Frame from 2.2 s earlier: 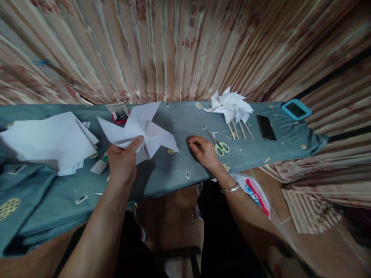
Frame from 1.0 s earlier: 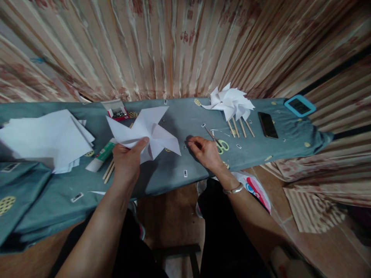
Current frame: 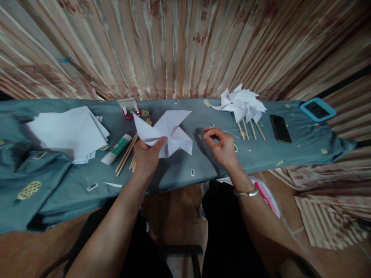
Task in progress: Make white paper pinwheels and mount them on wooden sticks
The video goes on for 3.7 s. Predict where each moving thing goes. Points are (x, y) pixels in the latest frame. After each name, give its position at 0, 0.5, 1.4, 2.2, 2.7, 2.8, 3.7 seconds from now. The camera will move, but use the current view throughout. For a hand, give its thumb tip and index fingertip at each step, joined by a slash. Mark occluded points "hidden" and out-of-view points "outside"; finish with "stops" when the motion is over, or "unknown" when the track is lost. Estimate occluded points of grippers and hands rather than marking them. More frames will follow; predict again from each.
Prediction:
white paper pinwheel: (167, 136) (181, 140) (180, 143) (181, 144) (180, 143) (179, 143) (181, 146)
left hand: (168, 137)/(164, 136) (181, 143)/(178, 140) (182, 145)/(178, 142) (183, 147)/(178, 143) (182, 147)/(177, 142) (182, 146)/(177, 142) (184, 149)/(178, 144)
right hand: (203, 138)/(202, 140) (187, 150)/(186, 151) (185, 148)/(184, 150) (185, 149)/(185, 149) (183, 148)/(188, 143) (182, 148)/(190, 137) (184, 151)/(195, 125)

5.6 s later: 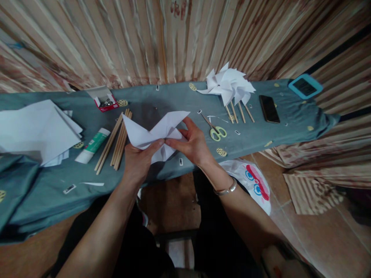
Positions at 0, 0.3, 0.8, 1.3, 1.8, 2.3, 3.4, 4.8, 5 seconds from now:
right hand: (162, 142)/(172, 119) (162, 142)/(171, 122) (162, 143)/(171, 126) (162, 143)/(171, 127) (162, 143)/(170, 128) (161, 143)/(169, 129) (162, 142)/(168, 127) (160, 144)/(167, 134) (160, 144)/(166, 133)

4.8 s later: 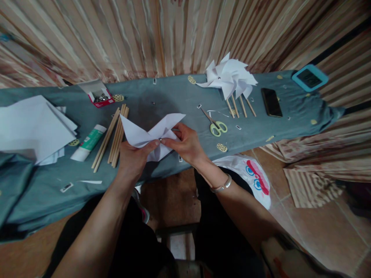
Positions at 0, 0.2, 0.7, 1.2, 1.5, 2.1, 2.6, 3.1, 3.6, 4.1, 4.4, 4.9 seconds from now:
white paper pinwheel: (158, 138) (158, 138) (156, 138) (157, 139) (156, 140) (156, 142) (155, 142) (157, 144) (149, 147) (166, 132) (168, 136) (156, 158)
metal thumbtack: (160, 140) (159, 140) (160, 138) (159, 141) (159, 142) (159, 143) (157, 145) (160, 146) (151, 149) (169, 133) hidden hidden
left hand: (161, 141)/(153, 131) (161, 141)/(151, 130) (161, 142)/(152, 132) (161, 142)/(152, 132) (160, 142)/(152, 133) (160, 144)/(152, 135) (160, 146)/(153, 136) (162, 148)/(154, 139) (155, 152)/(149, 143) (121, 146)/(121, 139) (111, 139)/(115, 134) (123, 130)/(127, 129)
right hand: (157, 140)/(165, 130) (158, 140)/(164, 129) (159, 140)/(166, 125) (158, 142)/(164, 128) (157, 141)/(164, 128) (157, 145)/(163, 130) (157, 147)/(160, 132) (158, 148)/(162, 132) (150, 151)/(156, 137) (169, 135)/(173, 121) (172, 140)/(175, 125) (172, 157)/(163, 143)

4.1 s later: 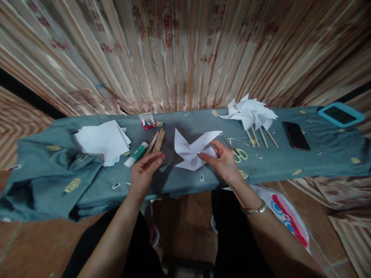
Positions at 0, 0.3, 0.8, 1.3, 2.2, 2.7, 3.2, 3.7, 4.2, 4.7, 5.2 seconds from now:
white paper pinwheel: (195, 152) (197, 156) (190, 171) (191, 175) (211, 171) (215, 172) (215, 173) (214, 174) (215, 175) (216, 172) (218, 177)
wooden stick: hidden hidden hidden hidden (193, 162) (200, 167) (197, 169) (195, 170) stops
left hand: (164, 159)/(162, 154) (155, 153)/(156, 149) (160, 147)/(162, 146) (162, 150)/(162, 150) (189, 167)/(192, 166) (192, 172)/(195, 171) (192, 176)/(196, 172) (195, 175)/(194, 172) (193, 175)/(193, 171) (193, 174)/(195, 171) (187, 174)/(194, 172)
right hand: (198, 155)/(202, 144) (200, 159)/(204, 148) (201, 173)/(197, 161) (202, 176)/(198, 164) (221, 173)/(225, 153) (226, 173)/(229, 152) (228, 172)/(223, 158) (229, 171)/(221, 162) (228, 173)/(222, 159) (230, 171)/(227, 156) (228, 176)/(223, 161)

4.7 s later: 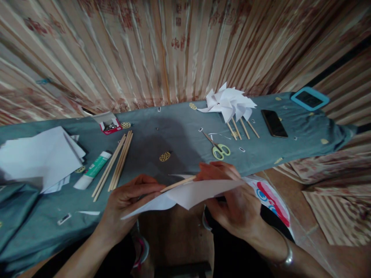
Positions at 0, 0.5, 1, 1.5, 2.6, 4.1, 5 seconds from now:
white paper pinwheel: (187, 193) (190, 200) (183, 190) (183, 192) (184, 202) (186, 204) (189, 197)
left hand: (163, 193)/(165, 189) (155, 193)/(163, 190) (157, 193)/(162, 191) (157, 193)/(161, 190) (159, 195)/(164, 192) stops
right hand: (206, 186)/(198, 170) (204, 194)/(195, 176) (201, 186)/(195, 170) (204, 189)/(197, 169) (207, 199)/(192, 185) (201, 204)/(193, 184) (206, 191)/(196, 171)

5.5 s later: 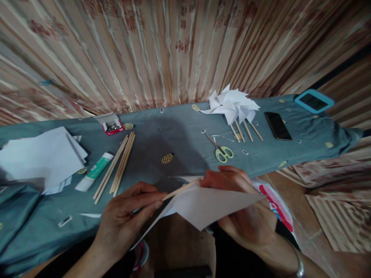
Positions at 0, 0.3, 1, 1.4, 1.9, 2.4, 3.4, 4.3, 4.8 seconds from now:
white paper pinwheel: (196, 203) (196, 203) (197, 204) (191, 199) (167, 147) (148, 121) (162, 119) (175, 128) (176, 128)
metal thumbtack: hidden hidden hidden hidden (167, 147) (148, 121) (162, 119) (176, 128) (177, 128)
wooden stick: (168, 197) (167, 198) (166, 199) (166, 199) (158, 184) (150, 169) (165, 161) (171, 166) (171, 174)
left hand: (160, 200)/(170, 198) (159, 200)/(169, 197) (157, 202)/(170, 200) (157, 201)/(169, 199) (154, 184)/(149, 178) (155, 164)/(151, 158) (168, 163)/(165, 158) (174, 170)/(170, 165) (177, 171)/(173, 165)
right hand: (212, 196)/(202, 179) (214, 197)/(203, 179) (211, 196)/(202, 180) (211, 189)/(197, 179) (206, 172)/(227, 139) (185, 160)/(182, 162) (198, 130)/(195, 140) (194, 130)/(193, 131) (189, 140)/(188, 140)

